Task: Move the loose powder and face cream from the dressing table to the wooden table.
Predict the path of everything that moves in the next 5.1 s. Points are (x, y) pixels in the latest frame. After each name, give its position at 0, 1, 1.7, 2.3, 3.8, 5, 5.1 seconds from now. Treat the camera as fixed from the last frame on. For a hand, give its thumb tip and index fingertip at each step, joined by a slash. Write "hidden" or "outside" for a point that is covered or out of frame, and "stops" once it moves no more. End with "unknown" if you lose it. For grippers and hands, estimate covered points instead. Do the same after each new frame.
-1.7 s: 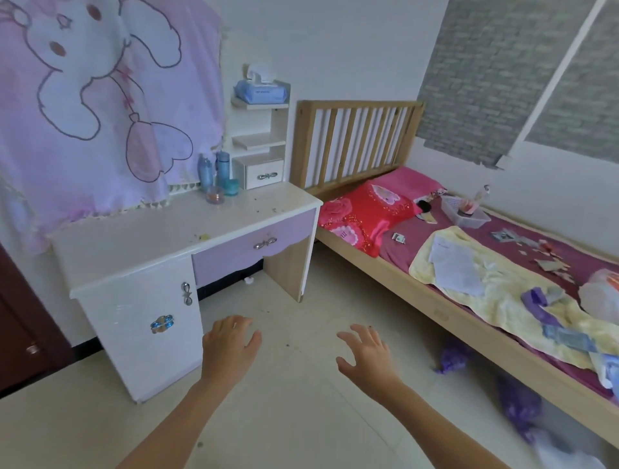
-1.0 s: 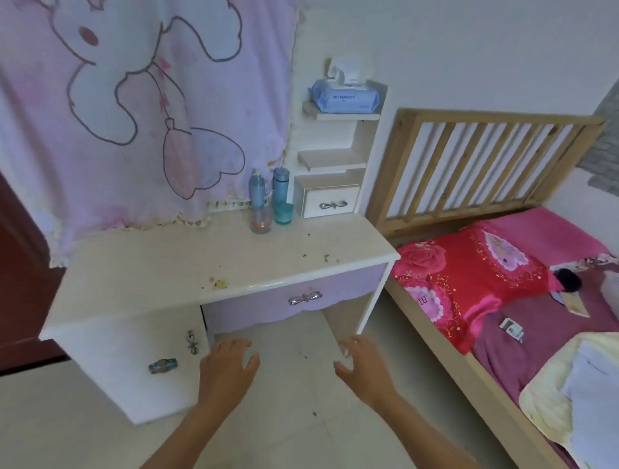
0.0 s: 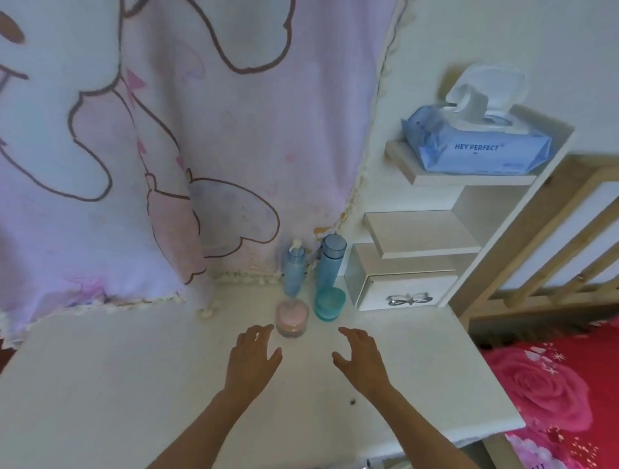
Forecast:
pink loose powder jar: (292, 317) (294, 315) outside hidden hidden hidden hidden
teal face cream jar: (329, 304) (324, 301) (163, 423) hidden hidden hidden hidden
left hand: (281, 358)/(271, 338) (303, 323)/(288, 295) outside unknown
right hand: (331, 349)/(338, 323) (318, 312)/(321, 285) (163, 452)/(141, 408) unknown

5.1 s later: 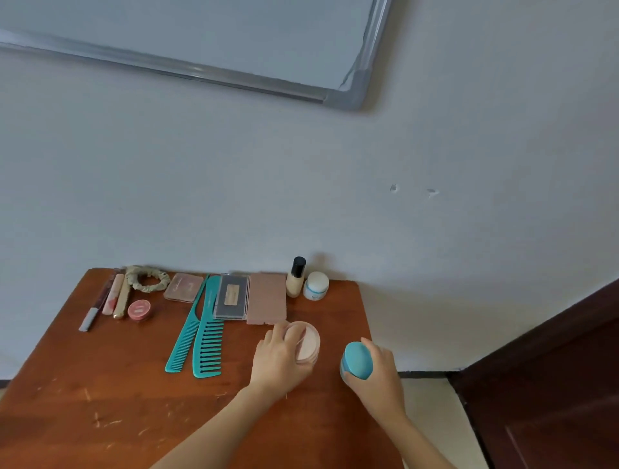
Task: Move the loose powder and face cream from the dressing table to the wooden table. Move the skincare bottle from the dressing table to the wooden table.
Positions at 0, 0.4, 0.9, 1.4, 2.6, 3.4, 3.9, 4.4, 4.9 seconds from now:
pink loose powder jar: (304, 343) (307, 316) (301, 310) stops
teal face cream jar: (357, 361) (354, 322) (342, 287) stops
left hand: (314, 353)/(306, 318) (318, 336)/(309, 309) (312, 338)/(303, 304) (308, 337)/(292, 303) unknown
right hand: (342, 367)/(361, 334) (342, 328)/(358, 299) (334, 295)/(343, 271) (338, 306)/(353, 277) unknown

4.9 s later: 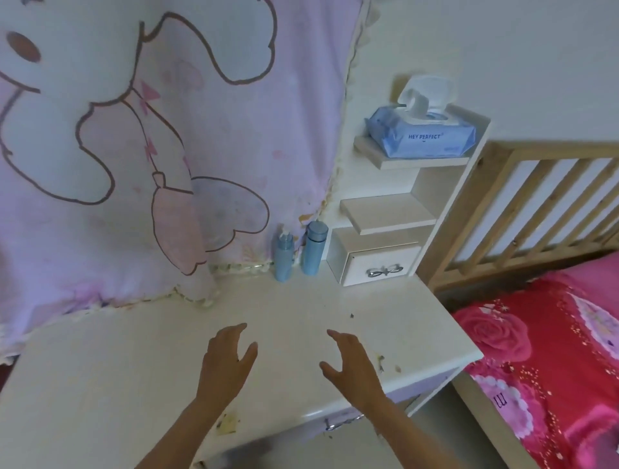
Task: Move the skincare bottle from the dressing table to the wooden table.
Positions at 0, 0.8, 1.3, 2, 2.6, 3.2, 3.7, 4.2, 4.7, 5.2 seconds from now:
blue pump bottle: (282, 254) (282, 254) (280, 250) (227, 293) hidden hidden hidden hidden hidden hidden
blue bottle with round cap: (313, 248) (313, 248) (311, 242) (266, 271) outside hidden hidden hidden hidden hidden
left hand: (252, 343)/(243, 324) (289, 258)/(275, 247) (294, 253)/(277, 243) (244, 290)/(221, 284) unknown
right hand: (319, 357)/(326, 323) (316, 254)/(324, 236) (308, 246)/(311, 226) (266, 283)/(259, 255) outside unknown

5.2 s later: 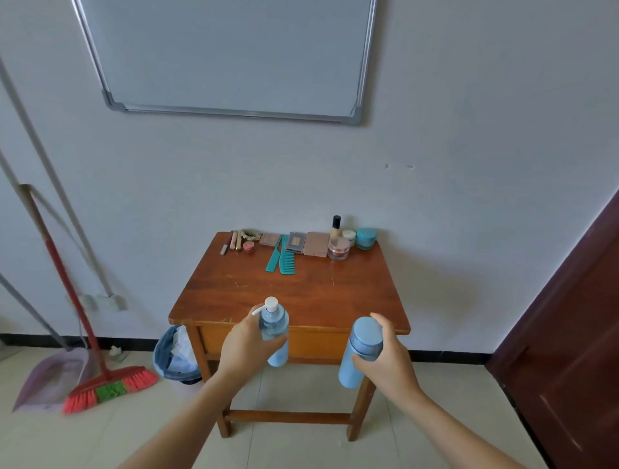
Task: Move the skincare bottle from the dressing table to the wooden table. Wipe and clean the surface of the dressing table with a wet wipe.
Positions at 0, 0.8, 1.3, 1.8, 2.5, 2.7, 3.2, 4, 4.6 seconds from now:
blue pump bottle: (275, 330) (328, 250) (339, 251) (324, 236) (321, 239) (322, 238) (321, 240) (321, 240) hidden
blue bottle with round cap: (360, 351) (378, 263) (385, 260) (379, 240) (361, 231) (361, 231) (361, 232) (361, 232) hidden
left hand: (286, 332)/(273, 310) (335, 251)/(328, 239) (345, 251)/(338, 241) (330, 237)/(325, 232) (331, 237)/(317, 229) (331, 238)/(316, 228) (320, 252)/(303, 244) (316, 260)/(317, 261) (386, 391)/(392, 394)
right hand: (351, 358)/(368, 314) (372, 265)/(387, 239) (379, 261)/(392, 240) (375, 240)/(383, 221) (355, 231)/(364, 214) (354, 231)/(364, 213) (363, 248)/(374, 236) (366, 282)/(379, 278) outside

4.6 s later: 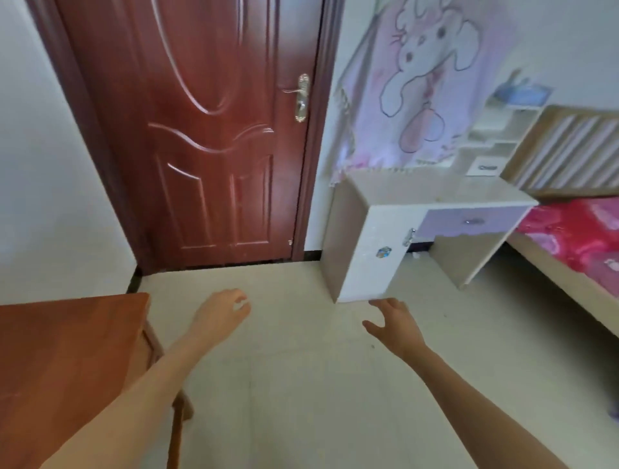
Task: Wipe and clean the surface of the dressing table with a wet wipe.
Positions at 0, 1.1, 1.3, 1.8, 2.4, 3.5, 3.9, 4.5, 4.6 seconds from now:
left hand: (247, 301)/(244, 301) outside outside outside outside (537, 112)/(527, 111) (547, 87)/(525, 81) (533, 97)/(518, 101) (536, 95)/(520, 98)
right hand: (363, 318)/(369, 297) outside outside outside outside (563, 108)/(557, 102) (549, 84)/(542, 80) (538, 84)/(532, 86) (535, 85)/(528, 87)

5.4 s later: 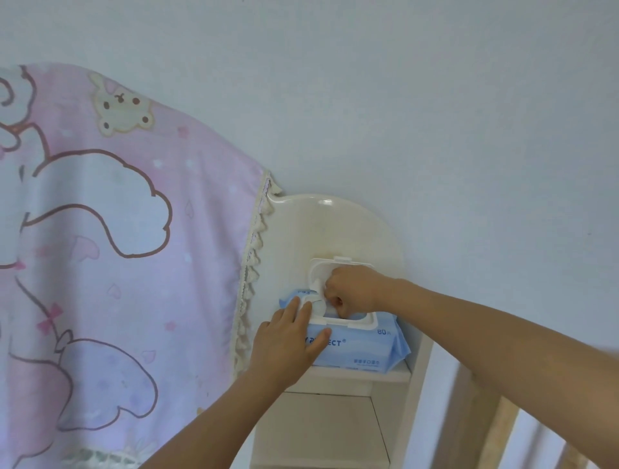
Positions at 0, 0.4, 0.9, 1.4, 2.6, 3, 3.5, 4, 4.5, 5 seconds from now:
white wet wipe: (334, 302) (339, 284) (334, 299) (367, 250) outside outside outside outside outside outside
left hand: (333, 328)/(312, 295) (324, 333)/(311, 292) (329, 330)/(313, 293) (325, 332)/(309, 293) outside/(328, 463) outside outside outside outside outside
right hand: (338, 302)/(345, 305) (349, 272)/(346, 277) (336, 294)/(348, 302) (372, 220)/(375, 230) outside outside outside outside outside outside

